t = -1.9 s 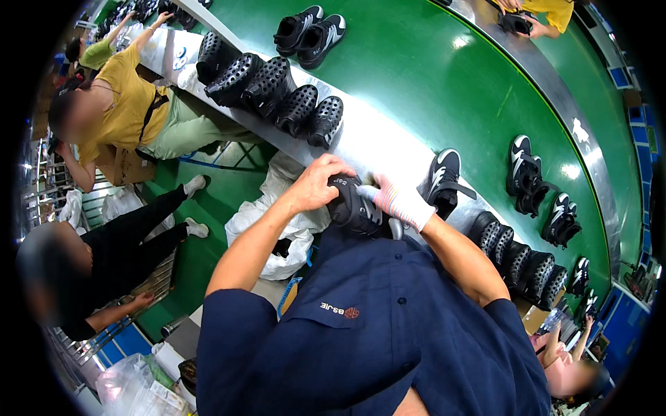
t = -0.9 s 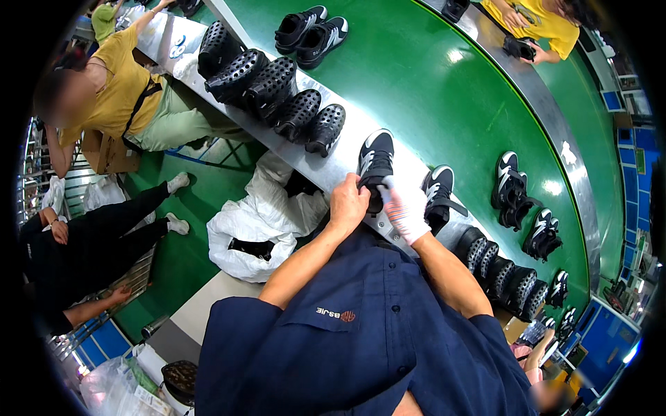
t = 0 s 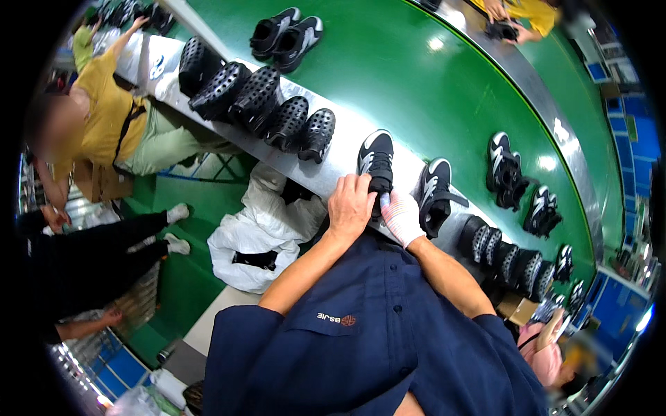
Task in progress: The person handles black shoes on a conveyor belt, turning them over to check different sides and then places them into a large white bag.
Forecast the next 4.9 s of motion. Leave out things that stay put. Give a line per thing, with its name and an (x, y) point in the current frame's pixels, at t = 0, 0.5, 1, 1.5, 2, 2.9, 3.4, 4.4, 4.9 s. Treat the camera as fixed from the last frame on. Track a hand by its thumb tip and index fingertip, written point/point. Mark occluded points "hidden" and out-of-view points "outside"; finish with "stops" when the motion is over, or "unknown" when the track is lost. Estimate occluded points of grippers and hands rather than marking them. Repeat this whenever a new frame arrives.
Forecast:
black and gray strap sneaker: (435, 197) (435, 197) (427, 187) (424, 187) (425, 190) (420, 184) (424, 179) (411, 173) (418, 172)
left hand: (370, 191)/(368, 181) (368, 190)/(367, 180) (422, 215)/(413, 208) (416, 210)/(404, 205) (411, 198)/(402, 207) (416, 209)/(409, 209) (420, 210)/(420, 203) (401, 213)/(401, 204) (315, 228)/(316, 225)
right hand: (384, 195)/(390, 199) (383, 200)/(390, 206) (406, 208)/(406, 212) (399, 208)/(401, 211) (443, 187)/(436, 197) (418, 213)/(417, 215) (423, 207)/(427, 211) (427, 223)/(433, 202) (390, 217)/(396, 199)

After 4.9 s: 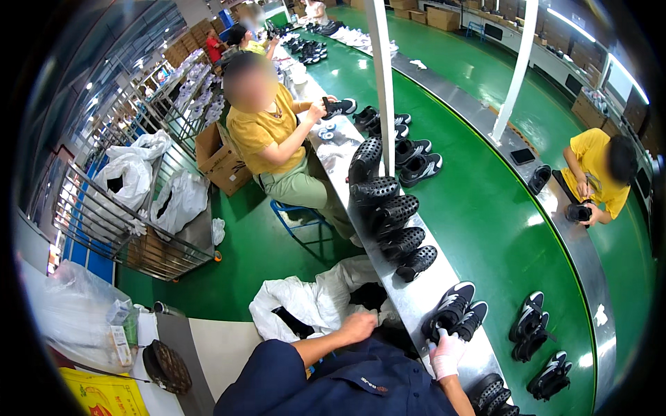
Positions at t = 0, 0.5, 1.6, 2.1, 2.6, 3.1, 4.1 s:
black and gray strap sneaker: (448, 309) (485, 255) (479, 226) stops
black and gray strap sneaker: (468, 322) (502, 262) (489, 244) stops
black and gray strap sneaker: (527, 317) (527, 317) (527, 317) (519, 306) (453, 319) stops
black and gray strap sneaker: (534, 337) (534, 337) (532, 324) (532, 319) (475, 336) stops
left hand: (372, 326)/(373, 325) (328, 367)/(328, 367) (332, 323)/(333, 325) (343, 334)/(341, 334) (348, 341)/(344, 340) (334, 345)/(330, 344) (252, 222)/(294, 192)
right hand: (430, 347)/(442, 335) (475, 278)/(486, 275) (523, 345)/(527, 337) (508, 324)/(517, 322) (437, 351)/(450, 345) (436, 352)/(436, 351) (604, 324)/(594, 298)

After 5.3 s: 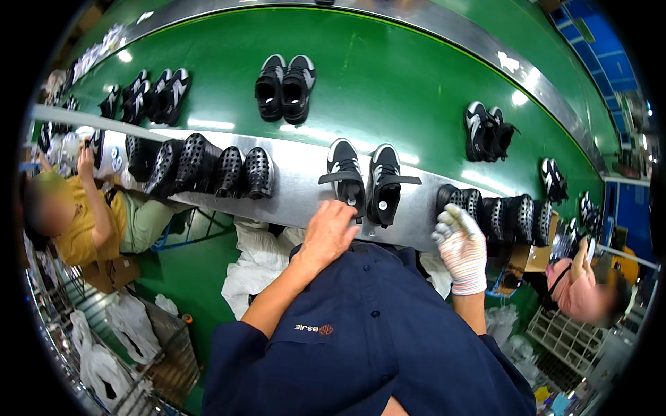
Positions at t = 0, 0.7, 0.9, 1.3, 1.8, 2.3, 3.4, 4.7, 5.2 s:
black and gray strap sneaker: (347, 176) (353, 176) (358, 177) stops
black perforated shoe insert: (470, 205) (470, 205) (470, 209) (438, 239) (399, 221) (398, 205) hidden hidden hidden
black perforated shoe insert: (228, 171) (228, 171) (228, 171) (228, 171) (228, 171) (228, 171) (228, 171) (376, 222) (380, 217)
left hand: (353, 228)/(352, 212) (363, 228)/(366, 221) (371, 229)/(374, 225) (433, 232)/(431, 195) (385, 191)/(383, 177) (393, 196)/(398, 168) (262, 193)/(244, 186) (363, 193)/(361, 186) (362, 193)/(362, 188)
right hand: (464, 213)/(449, 207) (464, 228)/(479, 225) (462, 226)/(475, 223) (446, 261)/(453, 247) (401, 238)/(412, 241) (396, 209)/(408, 198) (396, 218)/(405, 215) (379, 235)/(395, 229) (386, 227)/(404, 221)

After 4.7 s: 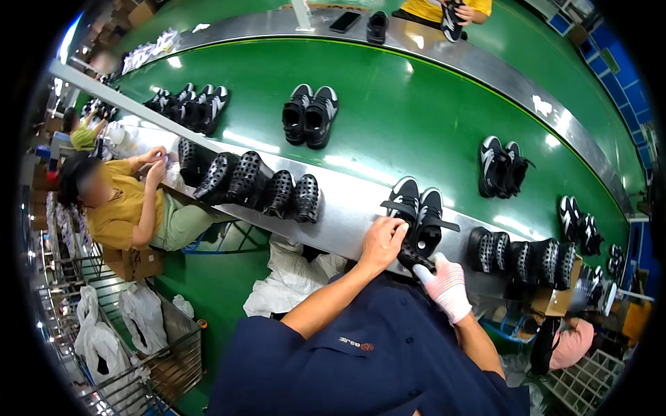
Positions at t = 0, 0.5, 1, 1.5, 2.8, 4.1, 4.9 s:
black and gray strap sneaker: (402, 206) (402, 210) (384, 213) (384, 214) (371, 229) (363, 257) (365, 211)
left hand: (403, 229)/(402, 222) (402, 229)/(403, 224) (380, 220)/(381, 204) (377, 228)/(371, 212) (345, 246)/(344, 222) (345, 243)/(369, 220) (354, 226)/(344, 221)
right hand: (414, 269)/(429, 265) (421, 262)/(438, 258) (391, 247)/(405, 231) (388, 234)/(400, 234) (386, 255)/(389, 248) (367, 249)/(371, 250) (368, 236)/(378, 231)

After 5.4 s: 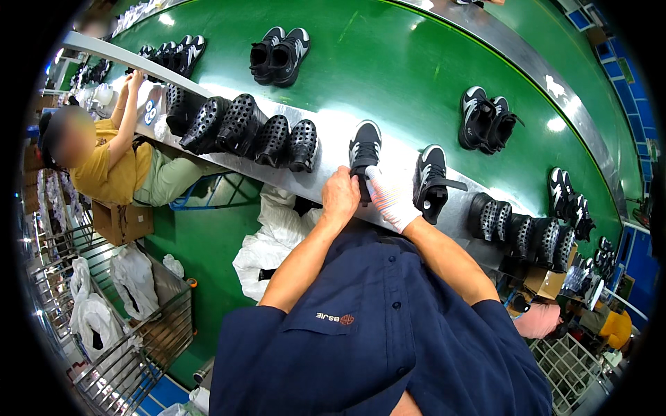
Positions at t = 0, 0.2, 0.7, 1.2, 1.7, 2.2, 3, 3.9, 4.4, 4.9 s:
black and gray strap sneaker: (364, 158) (366, 158) (367, 156) (367, 160) (367, 160) (367, 160) (367, 160) (367, 160) (365, 158) (354, 134)
black and gray strap sneaker: (431, 183) (431, 183) (431, 183) (423, 176) (419, 174) (416, 181) (408, 178) (420, 183) (413, 184) (379, 142)
left hand: (356, 177)/(347, 172) (357, 177)/(349, 171) (355, 177)/(348, 172) (411, 206)/(405, 196) (412, 195)/(402, 194) (409, 192)/(403, 198) (403, 190)/(399, 198) (413, 200)/(405, 194) (372, 206)/(381, 193) (387, 176)/(378, 164)
right hand: (373, 182)/(374, 173) (376, 181)/(379, 173) (372, 184)/(374, 175) (409, 200)/(409, 205) (402, 197)/(403, 205) (435, 177)/(431, 186) (417, 196)/(415, 200) (431, 207)/(435, 200) (420, 203)/(432, 193) (426, 218)/(431, 209)

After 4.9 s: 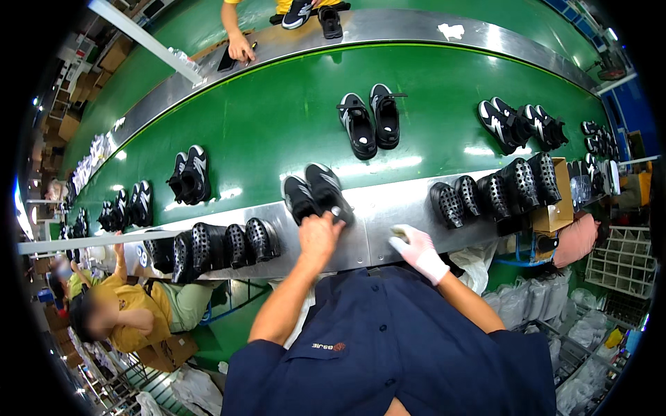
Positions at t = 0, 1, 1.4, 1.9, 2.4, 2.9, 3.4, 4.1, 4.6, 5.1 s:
black and gray strap sneaker: (300, 201) (249, 167) stops
black and gray strap sneaker: (328, 192) (273, 155) stops
black and gray strap sneaker: (357, 126) (361, 125) (348, 204) (344, 208) stops
black and gray strap sneaker: (385, 115) (390, 124) (384, 205) (397, 196) (385, 203) (394, 202) (396, 199) (380, 207) stops
black perforated shoe insert: (468, 196) (468, 196) (467, 198) (441, 250) (394, 250) (403, 219) hidden hidden hidden hidden
black perforated shoe insert: (236, 245) (236, 245) (236, 245) (236, 245) (236, 245) (236, 245) (236, 245) (236, 245) (319, 231) (358, 261)
left hand: (340, 224)/(327, 219) (387, 150)/(374, 143) (366, 251)/(365, 237) (427, 252)/(429, 216) (381, 217)/(378, 188) (394, 215)/(397, 190) (390, 230)/(380, 208) (262, 255)/(247, 257) (315, 269)/(297, 258) (343, 229)/(346, 226)
right hand: (391, 240)/(395, 228) (471, 268)/(481, 262) (464, 219)/(479, 210) (456, 271)/(461, 256) (399, 267)/(412, 266) (402, 228)/(412, 219) (407, 216)/(411, 214) (397, 238)/(404, 227) (322, 251)/(322, 241) (357, 277)/(373, 255)

